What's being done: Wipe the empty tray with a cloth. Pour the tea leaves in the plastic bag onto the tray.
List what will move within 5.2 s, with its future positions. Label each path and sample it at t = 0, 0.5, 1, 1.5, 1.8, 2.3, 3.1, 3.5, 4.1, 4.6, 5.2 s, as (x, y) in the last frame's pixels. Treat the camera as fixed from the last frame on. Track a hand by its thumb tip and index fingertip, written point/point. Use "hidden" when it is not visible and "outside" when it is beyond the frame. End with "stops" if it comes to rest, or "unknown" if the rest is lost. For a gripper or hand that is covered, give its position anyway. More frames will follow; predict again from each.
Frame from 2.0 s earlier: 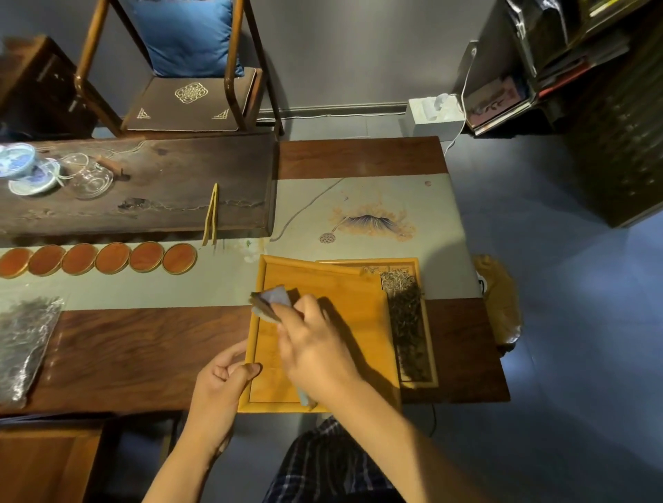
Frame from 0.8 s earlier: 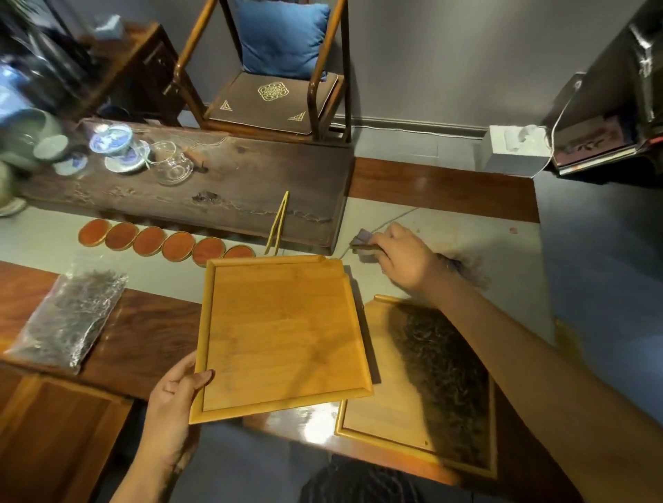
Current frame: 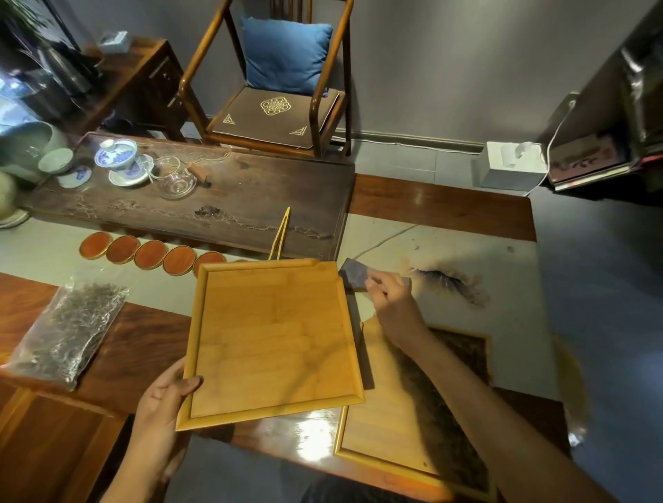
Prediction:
square bamboo tray: (271, 342) (227, 333) (193, 351) (209, 344) (215, 344) stops
folded grey-blue cloth: (356, 275) (390, 284) stops
clear plastic bag: (70, 330) (70, 330) (70, 330) (70, 330) (70, 330) (70, 330) (75, 332) (73, 329) (57, 341) (93, 349) (102, 344)
dark loose tea leaves: (73, 330) (73, 330) (73, 330) (73, 330) (73, 330) (73, 330) (79, 337) (78, 331) (80, 340) (82, 352) (87, 351)
left hand: (195, 377)/(207, 354) (137, 369)/(144, 348) (111, 364)/(114, 345) (137, 364)/(132, 359) (140, 361)/(143, 338) (116, 334)/(112, 325) (111, 311)/(81, 280) (96, 314)/(83, 286) (61, 302)/(58, 321) (109, 318)/(105, 334) (74, 314)/(63, 333)
right hand: (369, 282)/(364, 273) (286, 338)/(277, 337) (228, 375)/(222, 370) (245, 358)/(249, 351) (250, 360)/(255, 353) (221, 329)/(235, 325) (105, 275)/(114, 274) (101, 279)/(101, 287) (62, 316)/(63, 323) (101, 322)/(91, 331) (162, 319)/(150, 340)

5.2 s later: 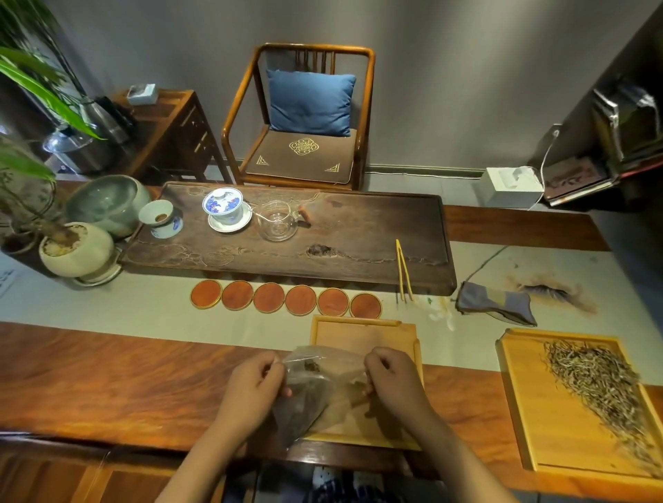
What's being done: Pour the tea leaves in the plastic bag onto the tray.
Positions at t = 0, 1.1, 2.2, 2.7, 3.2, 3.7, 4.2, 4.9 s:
clear plastic bag: (316, 390) (331, 370) (360, 416) (361, 424) (363, 417) (363, 403) (366, 393) (367, 392)
dark loose tea leaves: (304, 399) (313, 388) (360, 446) (357, 441) (360, 420) (358, 395) (360, 381) (363, 377)
left hand: (277, 363)/(281, 383) (329, 405)/(309, 364) (341, 435)/(346, 441) (335, 429)/(333, 425) (336, 409)/(339, 411) (328, 385)/(334, 391) (312, 369)/(328, 374) (311, 389)/(319, 373)
right hand: (368, 357)/(365, 379) (374, 380)/(379, 394) (356, 480)/(359, 441) (372, 454)/(363, 481) (392, 434)/(407, 474) (397, 412)/(411, 441) (405, 390)/(410, 414) (414, 381)/(415, 413)

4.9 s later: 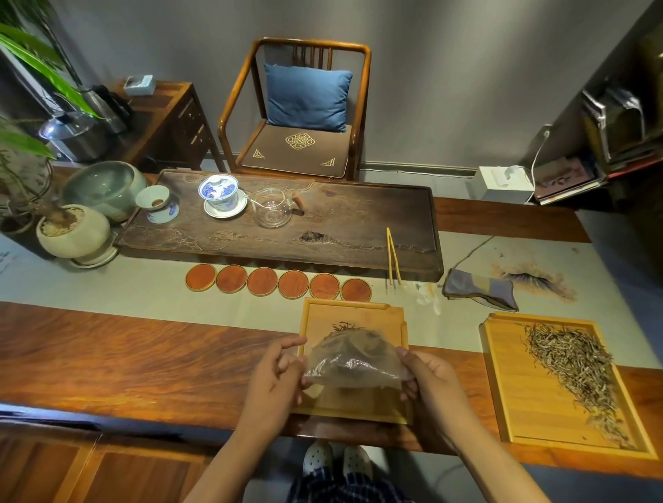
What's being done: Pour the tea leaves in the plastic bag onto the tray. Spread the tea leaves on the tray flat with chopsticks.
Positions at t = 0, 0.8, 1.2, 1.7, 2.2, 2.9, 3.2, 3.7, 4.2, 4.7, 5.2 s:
clear plastic bag: (353, 361) (353, 347) (356, 343) (356, 323) (295, 310) (247, 346) (249, 350) (251, 346) (228, 354) (203, 349) (199, 347)
left hand: (300, 359)/(308, 344) (303, 333)/(299, 312) (302, 325)/(303, 312) (296, 312)/(297, 300) (239, 310)/(234, 303) (202, 396)/(198, 395) (206, 395)/(195, 393) (268, 360)/(269, 327) (225, 349)/(221, 325) (198, 341)/(196, 322) (289, 330)/(294, 312)
right hand: (397, 351)/(397, 378) (403, 336)/(400, 357) (409, 323)/(408, 346) (412, 306)/(410, 330) (343, 310)/(349, 326) (269, 384)/(272, 394) (273, 390)/(273, 395) (277, 354)/(280, 343) (230, 362)/(241, 322) (203, 355)/(212, 319) (390, 263)/(388, 251)

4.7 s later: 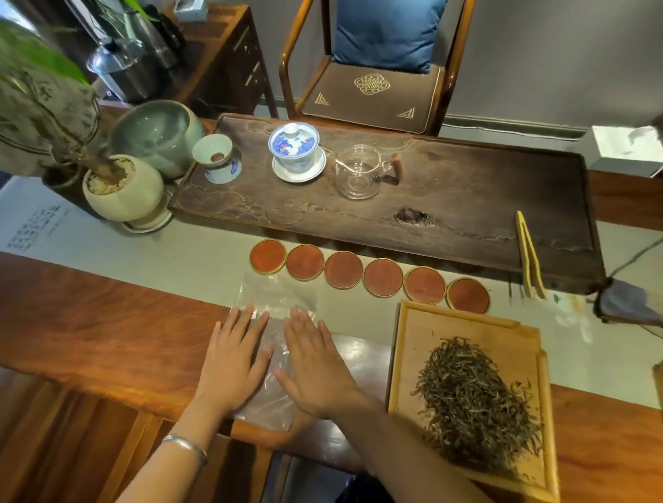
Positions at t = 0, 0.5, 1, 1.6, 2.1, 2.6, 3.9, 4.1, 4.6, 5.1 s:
bamboo chopstick tongs: (528, 254) (525, 250) (516, 256) (527, 421) (459, 405) (454, 399) (454, 442) (442, 432) (471, 451) (525, 460)
left hand: (267, 343)/(263, 314) (387, 348)/(392, 322) (400, 359)/(398, 333) (391, 376)/(394, 365) (398, 388)/(393, 368) (399, 390)/(395, 368) (394, 385)/(393, 373) stops
right hand: (275, 365)/(285, 316) (541, 270)/(539, 252) (546, 265)/(533, 246) (551, 456)/(539, 438) (477, 444)/(480, 439) (471, 438)/(473, 426) (471, 486)/(477, 467) (459, 478)/(467, 460) (490, 502)/(492, 480) outside/(549, 492)

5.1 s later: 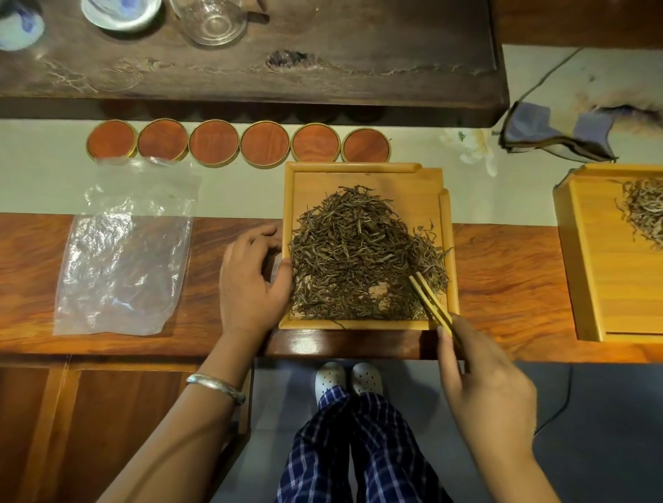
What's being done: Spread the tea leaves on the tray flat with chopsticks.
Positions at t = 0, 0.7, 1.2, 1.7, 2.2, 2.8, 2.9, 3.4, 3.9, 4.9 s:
bamboo chopstick tongs: (433, 303) (350, 348) (328, 320) (346, 285) (344, 207) (340, 202) (341, 212) (329, 204) (324, 203) (331, 270)
left hand: (286, 258)/(284, 248) (287, 259)/(285, 249) (287, 259)/(286, 247) (286, 258)/(286, 245) (287, 256)/(285, 240) (286, 256)/(286, 239) (286, 256)/(285, 241) (286, 255)/(285, 240) (287, 256)/(284, 240) (286, 255)/(284, 235)
right hand: (442, 337)/(449, 320) (368, 377)/(369, 354) (346, 345)/(351, 328) (361, 315)/(363, 301) (361, 222)/(364, 212) (353, 220)/(358, 212) (355, 225)/(360, 220) (342, 214)/(349, 219) (337, 214)/(343, 209) (344, 293)/(349, 285)

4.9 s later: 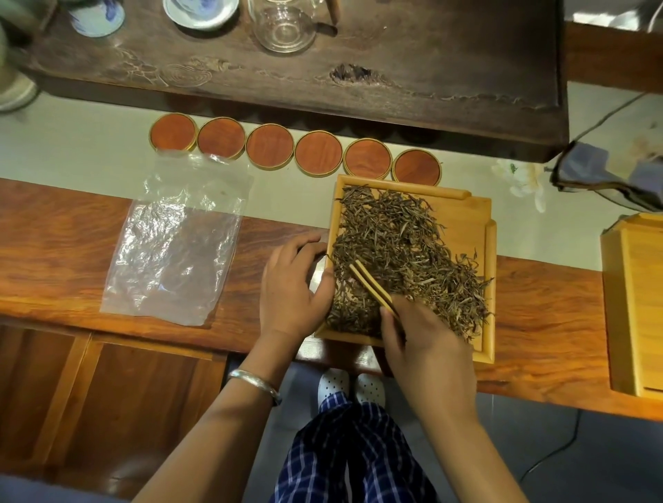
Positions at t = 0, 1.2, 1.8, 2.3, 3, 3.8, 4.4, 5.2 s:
bamboo chopstick tongs: (374, 287) (414, 295) (420, 298) (433, 310) (472, 346) (480, 343) (486, 289) (458, 231)
right hand: (386, 312)/(390, 305) (420, 326)/(427, 311) (432, 323)/(431, 313) (445, 338)/(447, 324) (484, 381)/(490, 365) (492, 379)/(501, 366) (497, 318)/(501, 306) (469, 251)/(468, 251)

